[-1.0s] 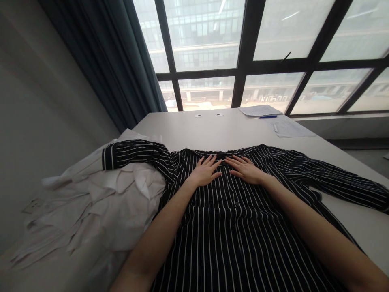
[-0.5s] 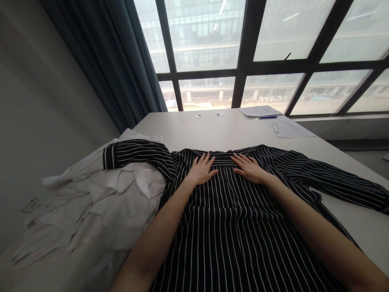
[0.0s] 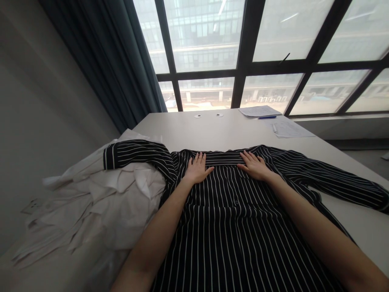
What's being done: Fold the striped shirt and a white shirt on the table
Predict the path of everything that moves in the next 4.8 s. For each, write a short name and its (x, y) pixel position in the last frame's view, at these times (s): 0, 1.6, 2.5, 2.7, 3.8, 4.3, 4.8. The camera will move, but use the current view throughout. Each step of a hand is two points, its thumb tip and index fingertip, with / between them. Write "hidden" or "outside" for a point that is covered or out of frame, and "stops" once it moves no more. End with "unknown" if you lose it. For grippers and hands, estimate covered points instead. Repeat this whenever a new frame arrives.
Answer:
black shirt with white stripes: (236, 215) (239, 236) (242, 237) (242, 238) (239, 223) (240, 223) (241, 226)
left hand: (214, 166)/(206, 154) (256, 199)/(252, 187) (226, 196)/(236, 193) (224, 184)/(229, 182) (242, 179)/(242, 168) (247, 197)/(248, 182) (253, 200)/(254, 202)
right hand: (238, 164)/(239, 154) (363, 160)/(369, 158) (276, 186)/(272, 175) (279, 181)/(272, 177) (251, 162)/(245, 156) (273, 183)/(266, 175) (275, 196)/(267, 193)

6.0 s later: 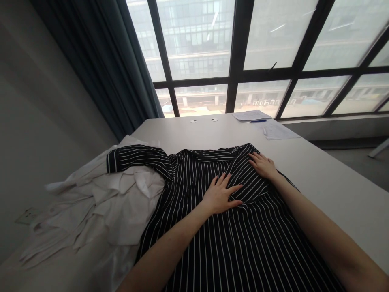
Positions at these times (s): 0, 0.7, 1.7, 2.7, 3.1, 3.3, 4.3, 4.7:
left hand: (243, 203)/(243, 185) (241, 199)/(241, 184) (125, 152)/(118, 149) (192, 181)/(191, 166) (181, 174)/(182, 168) (172, 172)/(179, 166) (177, 161)/(175, 159) (170, 159)/(172, 156)
right hand: (250, 160)/(249, 155) (239, 168)/(237, 160) (248, 165)/(247, 160) (231, 173)/(226, 165) (229, 178)/(222, 171) (232, 172)/(227, 170) unknown

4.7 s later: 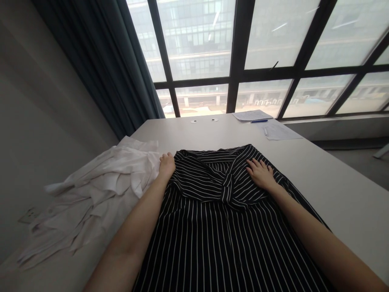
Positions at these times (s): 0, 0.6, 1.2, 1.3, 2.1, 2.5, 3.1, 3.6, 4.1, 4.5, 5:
left hand: (169, 160)/(171, 157) (195, 163)/(187, 155) (180, 166)/(177, 158) (181, 171)/(178, 162) (206, 189)/(208, 177) (208, 197)/(210, 193) (202, 187)/(206, 185) (200, 187)/(196, 173) (197, 164)/(189, 157) (193, 164)/(190, 157) (203, 177)/(198, 165)
right hand: (248, 167)/(247, 161) (248, 159)/(249, 153) (227, 181)/(221, 176) (220, 199)/(212, 192) (228, 178)/(227, 172) (229, 171)/(227, 168) (233, 176)/(230, 174) (216, 194)/(213, 180) (216, 195)/(213, 181) (218, 194)/(210, 183) (215, 199)/(208, 187)

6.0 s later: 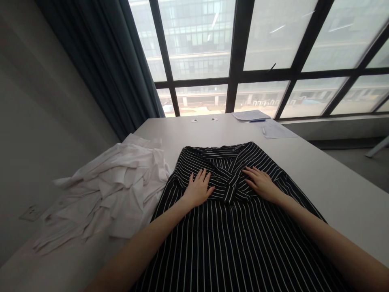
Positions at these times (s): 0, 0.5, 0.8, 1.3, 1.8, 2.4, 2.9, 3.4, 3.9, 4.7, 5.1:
black shirt with white stripes: (232, 217) (232, 217) (232, 217) (232, 217) (232, 217) (232, 217) (232, 217) (232, 217) (232, 217) (237, 225) (237, 225)
left hand: (214, 186)/(211, 174) (211, 184)/(207, 172) (202, 203)/(203, 186) (217, 277)/(227, 244) outside/(213, 276) (223, 214)/(232, 200) (226, 216)/(231, 198) (227, 218)/(231, 196) (202, 221)/(202, 199) (162, 212)/(159, 203) (161, 213)/(163, 206)
right hand: (246, 180)/(242, 171) (250, 179)/(247, 170) (271, 184)/(268, 174) (279, 238)/(270, 213) (318, 259)/(309, 229) (244, 247)/(232, 223) (255, 232)/(243, 215) (293, 202)/(289, 189) (274, 227)/(267, 206) (307, 203)/(309, 202) (311, 204)/(310, 202)

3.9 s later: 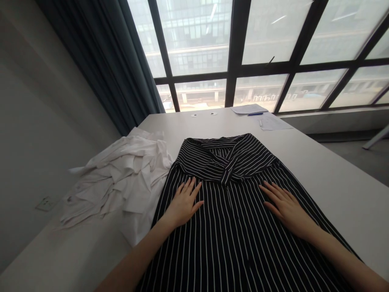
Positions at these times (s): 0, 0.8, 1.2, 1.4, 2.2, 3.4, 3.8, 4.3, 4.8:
left hand: (202, 201)/(201, 183) (166, 193)/(164, 186) (166, 193)/(167, 188) (172, 198)/(170, 189) (170, 196)/(167, 184) (169, 197)/(165, 185) (167, 197)/(166, 184) (166, 199)/(166, 183) (166, 200)/(164, 200)
right hand: (264, 204)/(259, 187) (294, 183)/(297, 183) (297, 183)/(297, 183) (296, 183)/(295, 180) (302, 181)/(296, 177) (299, 183)/(297, 177) (302, 183)/(301, 177) stops

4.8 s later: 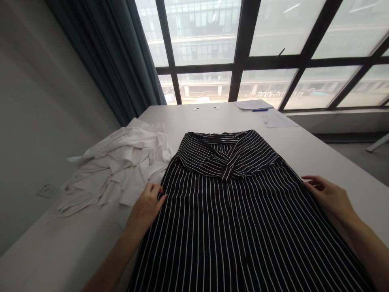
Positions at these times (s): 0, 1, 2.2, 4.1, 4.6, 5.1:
left hand: (165, 194)/(163, 194) (164, 186)/(165, 186) (198, 193)/(199, 177) (148, 251)/(148, 238) unknown
right hand: (303, 183)/(302, 180) (302, 178)/(299, 176) (267, 181)/(265, 171) (325, 225)/(328, 221) unknown

